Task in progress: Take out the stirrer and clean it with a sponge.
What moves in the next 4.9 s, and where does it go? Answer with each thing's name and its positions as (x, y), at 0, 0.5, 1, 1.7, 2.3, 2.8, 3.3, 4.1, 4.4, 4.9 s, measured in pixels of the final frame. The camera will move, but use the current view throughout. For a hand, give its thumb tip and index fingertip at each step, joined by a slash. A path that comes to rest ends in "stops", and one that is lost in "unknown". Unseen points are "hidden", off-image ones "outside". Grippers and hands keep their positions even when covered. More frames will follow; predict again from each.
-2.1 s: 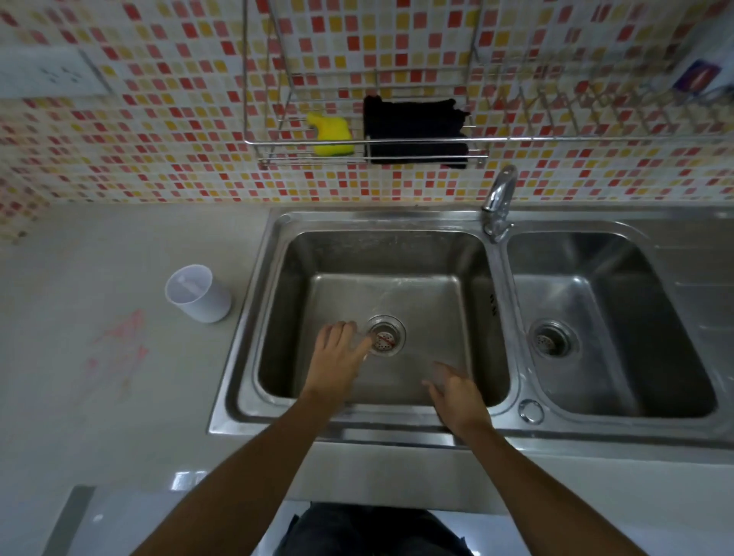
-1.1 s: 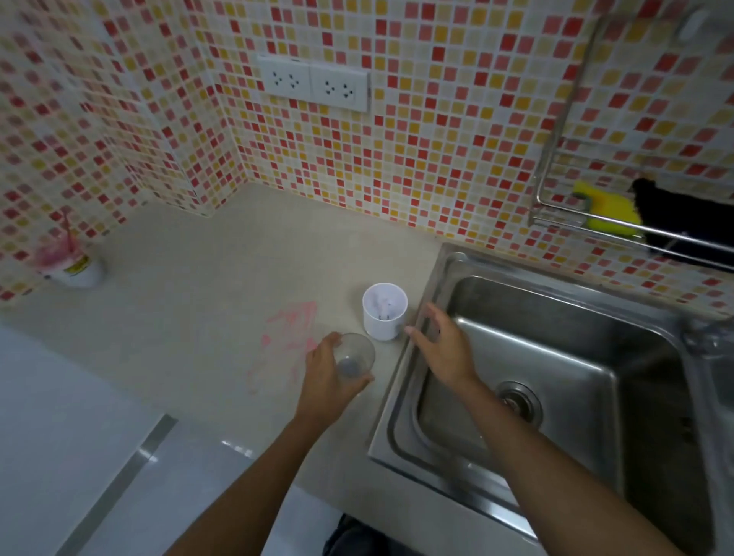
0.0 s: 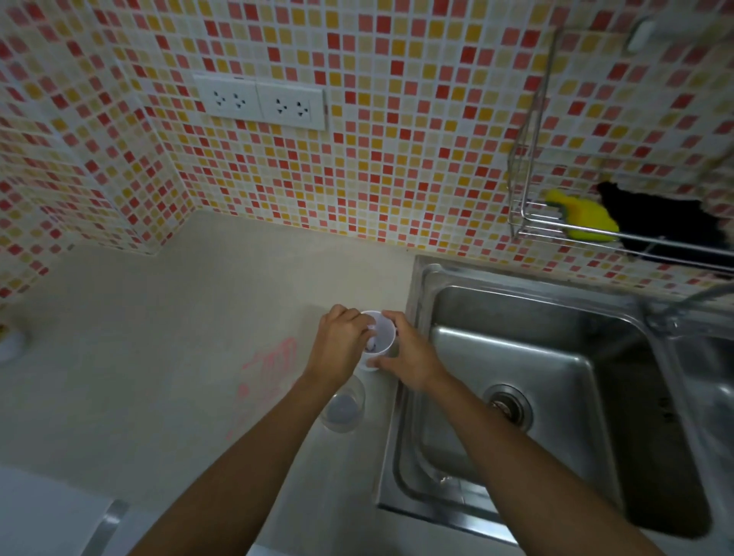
small white stirrer: (372, 336) (382, 309) (447, 290) (497, 315) (567, 328) (557, 330) (570, 335) (584, 329) (575, 327) (569, 327)
yellow and green sponge: (585, 217) (585, 217) (570, 213) (649, 173) (596, 323) (577, 326) (584, 333) (608, 322) (598, 327) (591, 331)
left hand: (367, 342)/(369, 341) (379, 294)/(377, 291) (440, 266)/(444, 260) (479, 303)/(478, 312) (558, 314)/(565, 333) (554, 314)/(563, 336) (555, 316)/(566, 338) (576, 322)/(583, 328) (574, 320)/(578, 329) (565, 315)/(576, 331)
right hand: (362, 363)/(377, 315) (402, 330)/(413, 278) (585, 192)/(583, 178) (651, 174)/(660, 148) (601, 339)/(604, 312) (584, 350)/(581, 322) (594, 353)/(591, 324) (614, 346)/(611, 309) (598, 350)/(602, 314) (593, 356)/(594, 320)

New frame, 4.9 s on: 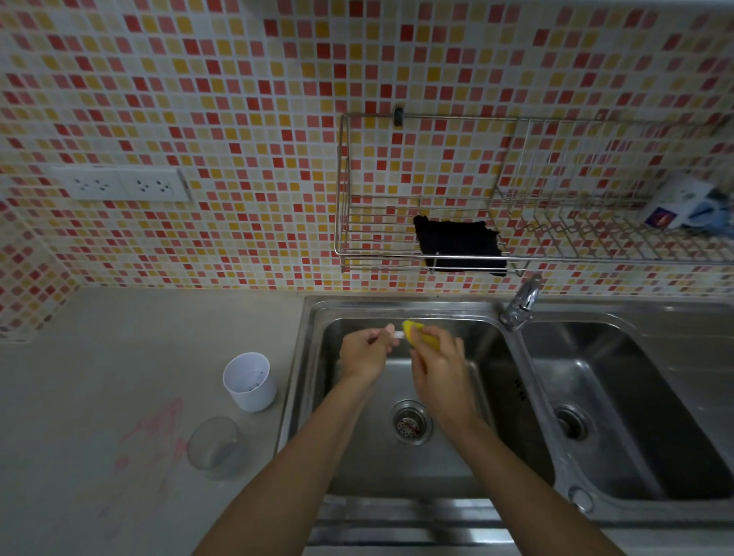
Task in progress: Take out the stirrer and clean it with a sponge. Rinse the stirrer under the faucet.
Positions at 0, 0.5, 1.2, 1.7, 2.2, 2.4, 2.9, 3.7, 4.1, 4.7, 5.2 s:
small white stirrer: (398, 335) (414, 333) (421, 336) (476, 338) (525, 340) (525, 339) (524, 352) (491, 344) (456, 344) (445, 356) (439, 353)
yellow and green sponge: (419, 335) (423, 323) (436, 328) (446, 344) (538, 336) (519, 328) (540, 357) (519, 375) (497, 357) (513, 327) (510, 346)
left hand: (391, 325)/(399, 337) (403, 331)/(404, 335) (407, 326)/(412, 341) (435, 334)/(438, 349) (515, 335)/(513, 329) (517, 326)/(515, 318) (516, 336)/(517, 332) (483, 331)/(480, 327) (447, 333)/(446, 329) (435, 343)/(431, 339) (432, 344)/(426, 344)
right hand: (417, 354)/(411, 325) (435, 339)/(427, 321) (443, 349)/(438, 320) (452, 363)/(443, 336) (547, 348)/(546, 338) (530, 333)/(528, 315) (548, 356)/(550, 340) (517, 357)/(520, 353) (506, 339)/(494, 346) (519, 315)/(512, 318) (517, 337)/(510, 344)

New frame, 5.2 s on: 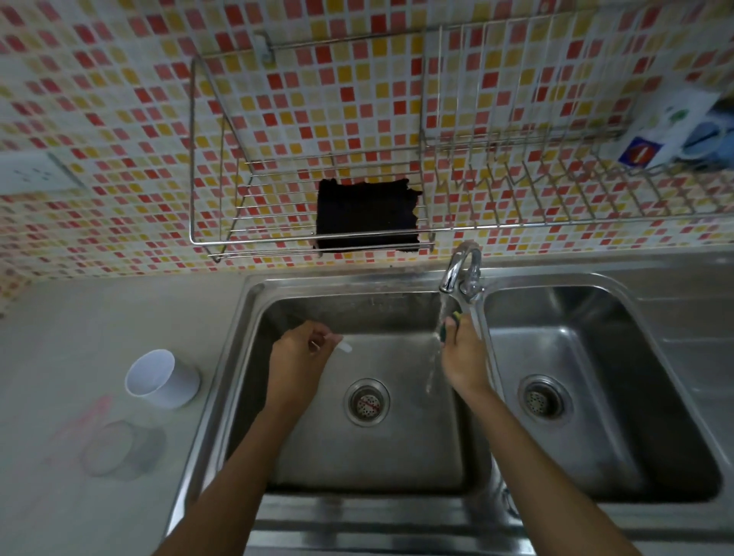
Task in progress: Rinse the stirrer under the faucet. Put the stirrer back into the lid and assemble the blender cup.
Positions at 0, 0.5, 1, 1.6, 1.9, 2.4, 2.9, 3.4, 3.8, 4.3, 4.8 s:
white blender lid: (162, 379) (162, 379) (162, 379) (162, 379) (162, 379) (162, 379) (161, 377) (160, 378) (163, 377) (160, 374) (153, 411)
small white stirrer: (343, 346) (321, 377) (247, 340) (152, 334) (116, 334) (90, 357) (136, 376) (137, 377) (139, 380) (151, 371) (118, 429)
yellow and green sponge: (450, 327) (428, 365) (351, 311) (268, 207) (267, 221) (278, 219) stops
left hand: (334, 337)/(328, 337) (320, 368)/(315, 369) (238, 327)/(235, 326) (138, 318)/(137, 316) (99, 321)/(102, 318) (93, 357)/(96, 353) (128, 366)/(130, 361) (131, 365)/(136, 358) (133, 363)/(139, 356) (98, 390)/(116, 354) (137, 465)/(122, 422)
right hand: (449, 319)/(446, 325) (427, 372)/(429, 373) (333, 294)/(330, 305) (242, 196)/(241, 209) (264, 208)/(254, 227) (176, 349)/(169, 313) (147, 407)/(169, 359) (140, 408)/(169, 362) (145, 406)/(168, 360) (136, 407)/(171, 357) (157, 440)/(136, 388)

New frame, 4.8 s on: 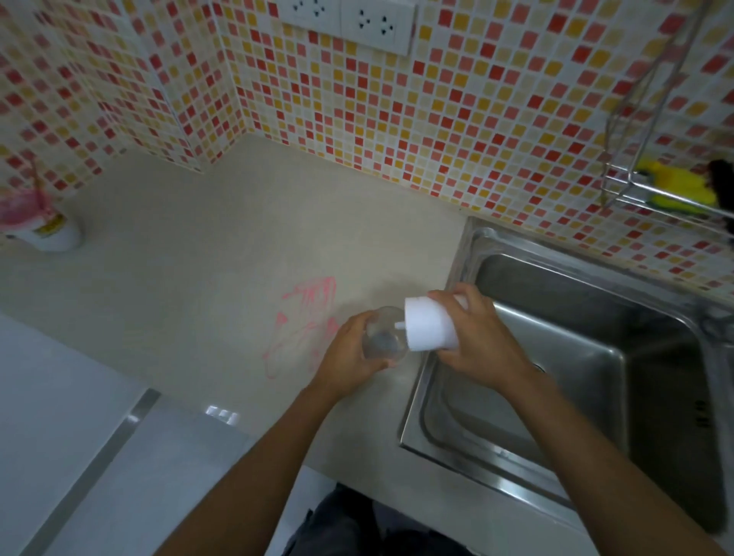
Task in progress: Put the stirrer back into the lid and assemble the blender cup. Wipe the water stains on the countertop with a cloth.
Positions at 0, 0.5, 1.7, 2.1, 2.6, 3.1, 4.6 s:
white blender lid: (432, 322) (405, 313) (406, 315) (406, 315) (406, 315) (406, 315) (413, 312)
black cloth: (724, 195) (724, 195) (724, 195) (724, 195) (724, 195) (699, 208) (453, 328)
left hand: (397, 364)/(378, 316) (418, 354)/(396, 301) (367, 305)/(356, 258) (527, 284)/(513, 229) outside outside (426, 345)/(409, 291)
right hand: (439, 353)/(432, 294) (389, 338)/(393, 279) (466, 302)/(476, 282) (555, 334)/(598, 292) outside outside (465, 307)/(450, 312)

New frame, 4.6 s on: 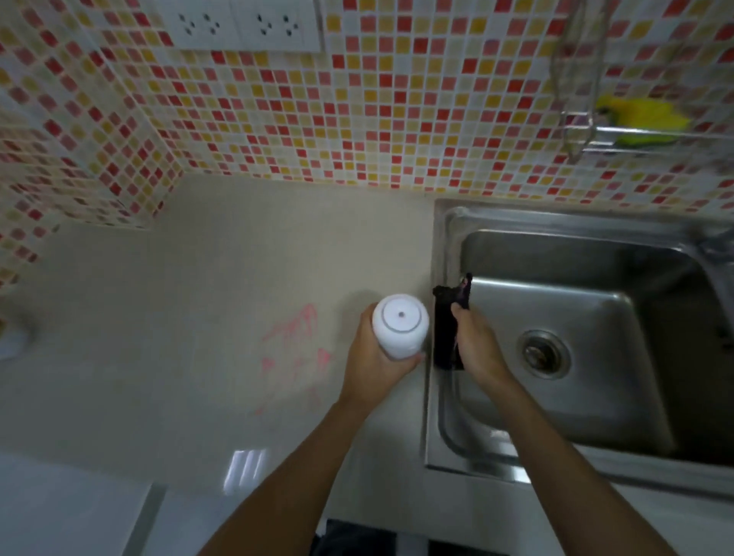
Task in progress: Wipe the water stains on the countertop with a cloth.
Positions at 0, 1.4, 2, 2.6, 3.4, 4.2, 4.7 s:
white blender lid: (400, 324) (168, 270) (169, 270) (179, 257) (213, 249) (156, 229) (177, 244)
black cloth: (450, 323) (322, 376) (277, 411) (288, 337) (318, 397) (245, 367) (293, 285)
left hand: (424, 355)/(391, 303) (207, 289)/(148, 260) (209, 286)/(150, 257) (217, 277)/(160, 244) (250, 270)/(196, 236) (196, 247)/(140, 218) (216, 264)/(158, 228)
right hand: (454, 303)/(441, 311) (288, 404)/(279, 369) (228, 439)/(233, 393) (249, 351)/(260, 318) (270, 415)/(281, 370) (207, 387)/(211, 351) (255, 295)/(270, 269)

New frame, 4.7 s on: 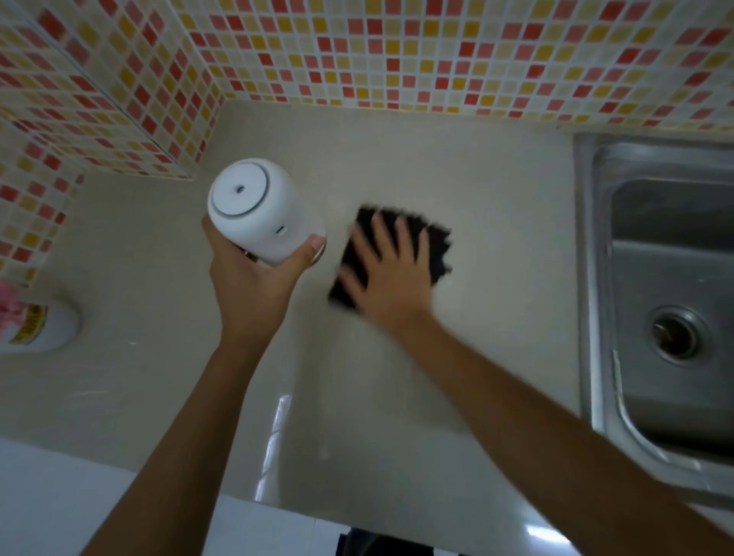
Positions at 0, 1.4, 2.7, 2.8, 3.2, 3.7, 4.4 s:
white blender lid: (264, 211) (414, 237) (426, 264) stops
black cloth: (390, 254) (536, 222) (509, 386) (517, 387) outside outside outside
left hand: (317, 238)/(234, 187) (457, 270)/(385, 214) (496, 340)/(481, 344) (506, 337)/(495, 340) outside/(720, 287) outside outside
right hand: (346, 269)/(359, 233) (491, 219)/(511, 186) (547, 354)/(550, 350) (559, 356)/(560, 354) outside unknown

